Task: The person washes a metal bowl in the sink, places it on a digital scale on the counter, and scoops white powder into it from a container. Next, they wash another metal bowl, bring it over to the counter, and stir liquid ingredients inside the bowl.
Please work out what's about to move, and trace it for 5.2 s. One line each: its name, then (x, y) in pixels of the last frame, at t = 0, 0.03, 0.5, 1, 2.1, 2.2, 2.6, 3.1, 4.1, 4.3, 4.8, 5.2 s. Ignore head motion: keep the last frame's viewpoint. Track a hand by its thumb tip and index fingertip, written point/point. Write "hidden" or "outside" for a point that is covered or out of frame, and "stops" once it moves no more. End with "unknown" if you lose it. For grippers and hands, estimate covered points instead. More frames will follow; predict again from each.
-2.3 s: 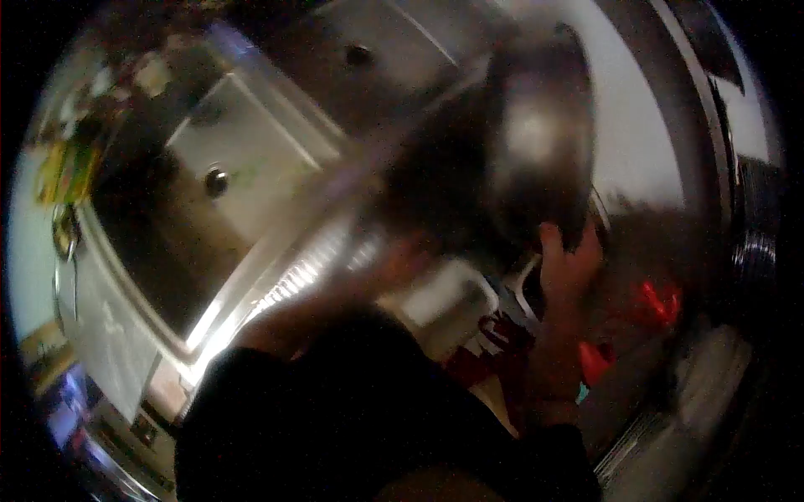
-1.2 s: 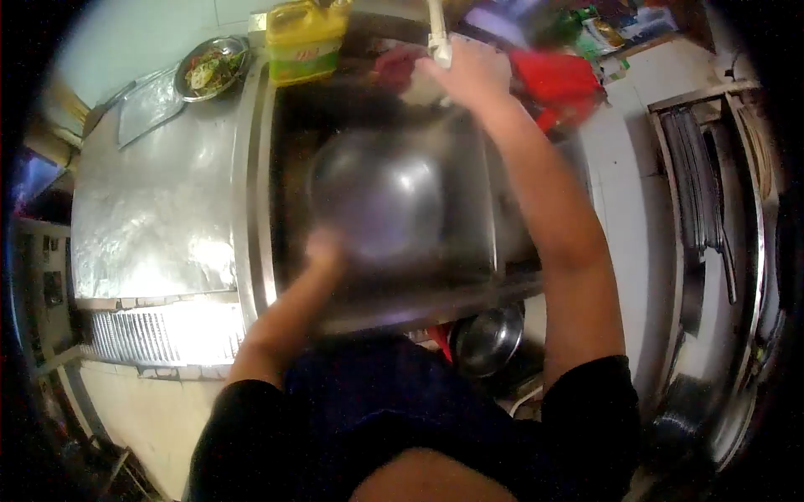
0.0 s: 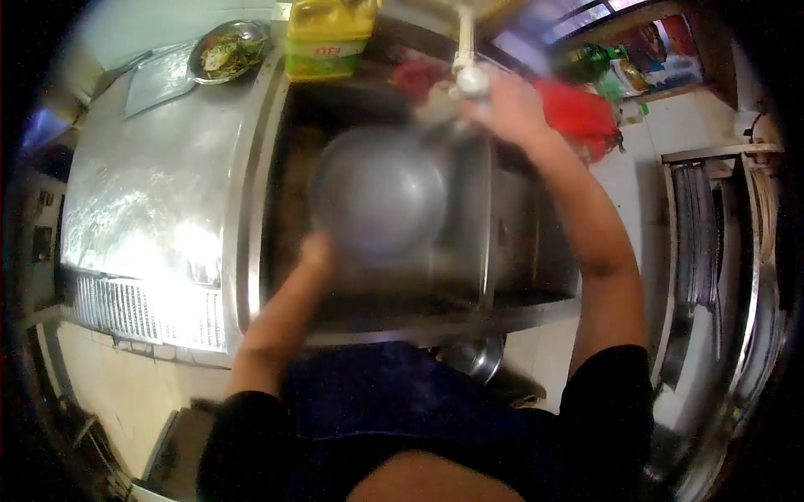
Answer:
large steel bowl: (379, 195) (378, 195) (384, 207) (391, 202) (384, 198) (386, 195) (392, 181) (383, 199) (381, 207) (380, 210) (388, 205) (397, 194)
left hand: (334, 236)/(333, 234) (335, 237)/(334, 236) (329, 241)/(332, 242) (337, 246)/(329, 236) (328, 207)/(318, 197) (313, 202)/(313, 198) (363, 207)/(341, 197) (352, 196)/(356, 197) (370, 225)/(362, 201) (361, 234)/(358, 213) (333, 225)/(330, 225) (353, 214)/(349, 210)
right hand: (462, 100)/(484, 83) (460, 93)/(482, 75) (457, 93)/(465, 67) (414, 206)/(407, 187) (385, 212)/(381, 208) (362, 206)/(352, 205) (301, 189)/(306, 187) (384, 213)/(381, 214) (382, 226)/(385, 217) (378, 226)/(384, 212) (342, 203)/(348, 186) (331, 261)/(326, 243)

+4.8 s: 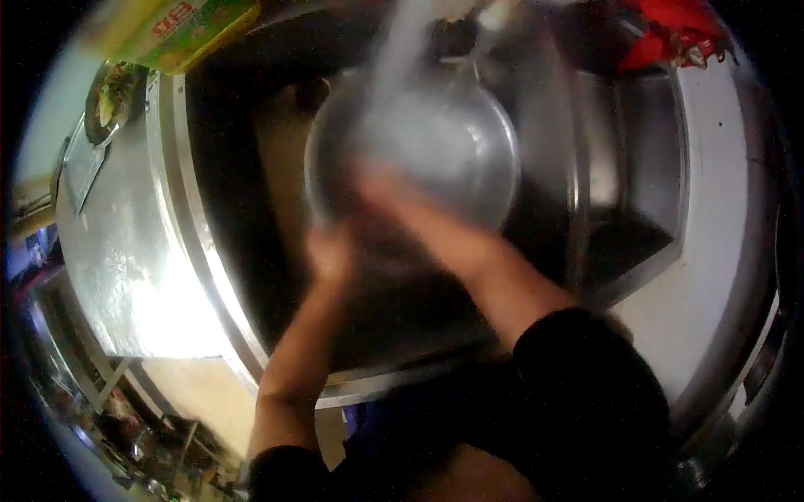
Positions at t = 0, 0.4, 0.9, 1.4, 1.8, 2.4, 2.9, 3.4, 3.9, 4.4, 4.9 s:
large steel bowl: (412, 163) (407, 160) (158, 259) (356, 186) (396, 153) (399, 145) (399, 149) (400, 153) (398, 146) (405, 149) (405, 149)
left hand: (340, 218)/(337, 217) (340, 229)/(331, 228) (243, 431)/(212, 427) (280, 300)/(267, 291) (334, 225)/(332, 226) (332, 216)/(336, 207) (324, 218)/(327, 209) (323, 221)/(325, 205) (317, 214)/(330, 203) unknown
right hand: (350, 172)/(352, 146) (353, 264)/(340, 240) (439, 206)/(435, 177) (582, 58)/outside outside outside unknown

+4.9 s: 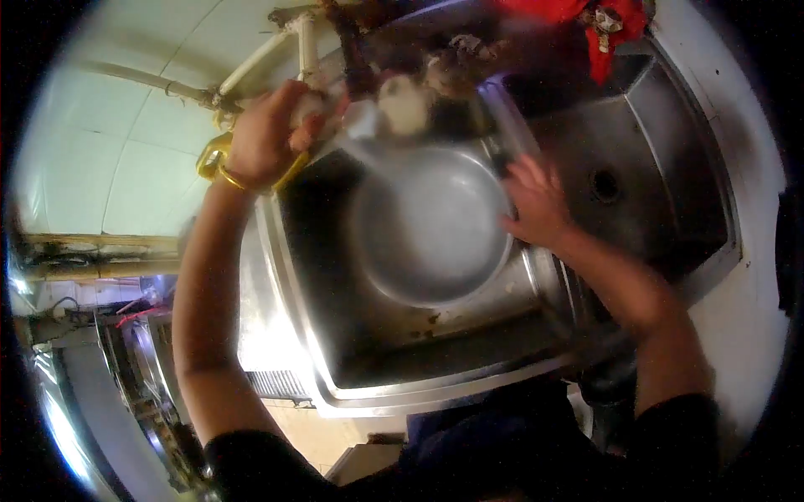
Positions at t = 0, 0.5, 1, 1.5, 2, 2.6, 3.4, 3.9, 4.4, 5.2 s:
white tap knob: (308, 110) (285, 118) (285, 118) (285, 118) (285, 118) (285, 118) (297, 129) stops
left hand: (320, 118)/(306, 90) (417, 229)/(401, 207) (459, 271)/(431, 231) (453, 268)/(426, 231) unknown
right hand: (506, 219)/(510, 185) (503, 215)/(508, 184) (502, 216)/(507, 189) (502, 214)/(509, 192) (505, 212)/(512, 196) (502, 206)/(509, 193) (505, 204)/(515, 192) (507, 208)/(516, 197) (499, 205)/(510, 201) (503, 201)/(511, 197)

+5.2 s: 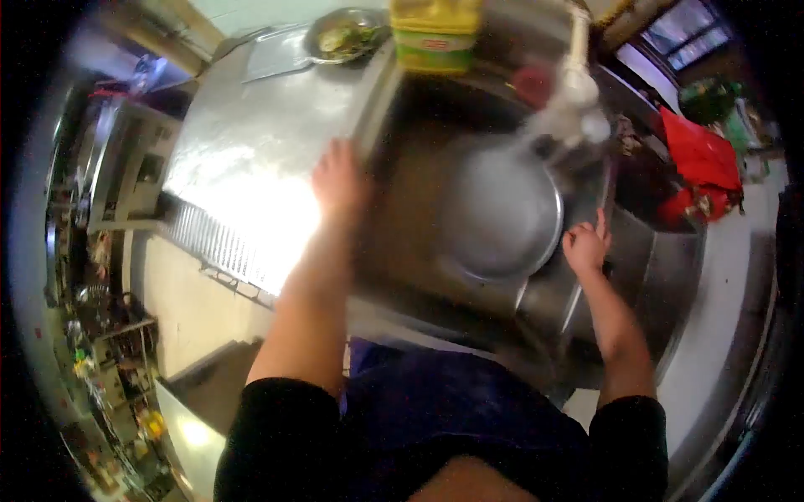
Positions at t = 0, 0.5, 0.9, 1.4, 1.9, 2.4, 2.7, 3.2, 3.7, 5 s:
right hand: (569, 235)/(573, 236) (570, 235)/(573, 234) (571, 235)/(574, 233) (480, 258)/(485, 239) (483, 252)/(504, 227) (477, 252)/(508, 224) (478, 253)/(503, 226) (488, 249)/(498, 232) (482, 260)/(495, 231) (486, 251)/(495, 240)

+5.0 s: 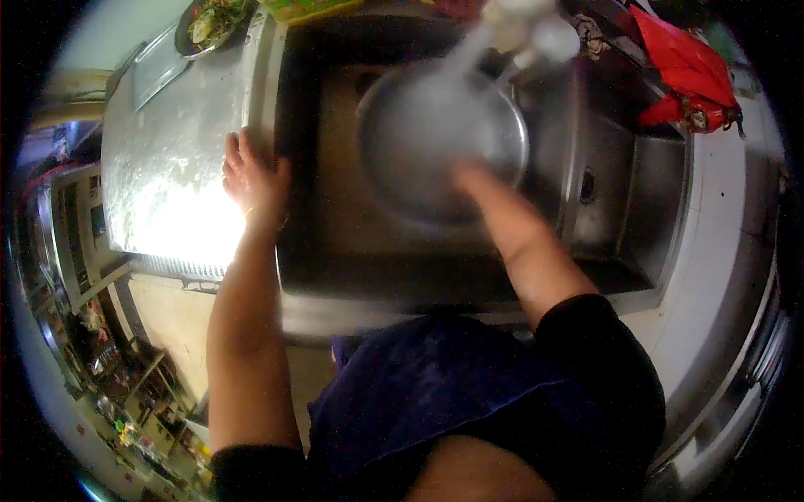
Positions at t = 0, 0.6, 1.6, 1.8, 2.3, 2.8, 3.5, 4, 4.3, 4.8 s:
white tap knob: (523, 5) (523, 5) (523, 5) (523, 5) (523, 5) (523, 5) (523, 5) (523, 5) outside outside
right hand: (449, 189)/(457, 174) (437, 201)/(458, 161) (432, 198)/(459, 151) (434, 197)/(459, 152) (437, 197)/(462, 149) (442, 190)/(460, 149) (471, 186)/(469, 185) (512, 116)/(506, 105) (544, 21)/outside (546, 4)/outside

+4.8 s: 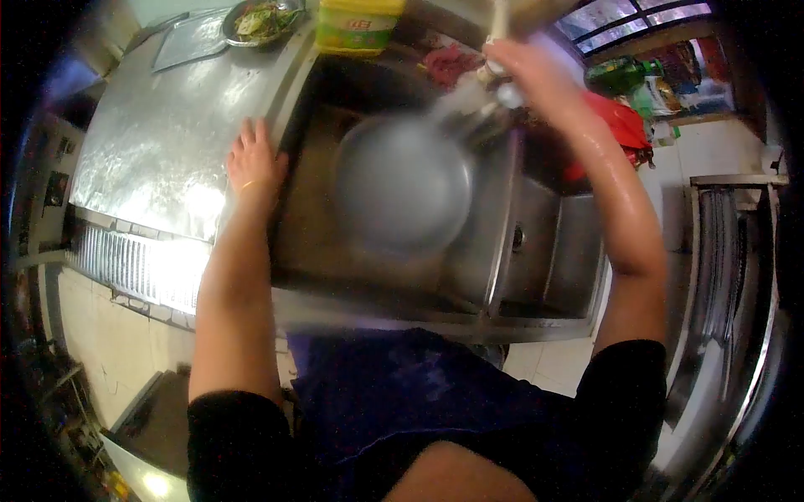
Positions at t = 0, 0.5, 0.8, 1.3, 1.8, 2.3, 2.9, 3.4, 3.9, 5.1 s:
left hand: (278, 156)/(260, 117) (277, 156)/(260, 118) (277, 156)/(259, 118) (277, 156)/(259, 118) (277, 155)/(260, 117) (348, 199)/(350, 187) (365, 233)/(377, 212) (378, 235)/(378, 222) (204, 365)/(193, 358) (170, 248)/(172, 247)
right hand: (511, 72)/(491, 52) (510, 71)/(490, 49) (512, 72)/(490, 51) (505, 76)/(493, 52) (499, 78)/(514, 61) (509, 128)/(502, 110) (522, 106)/(518, 93) (511, 109)/(509, 96) (475, 66)/(490, 57) (547, 371)/(539, 367)

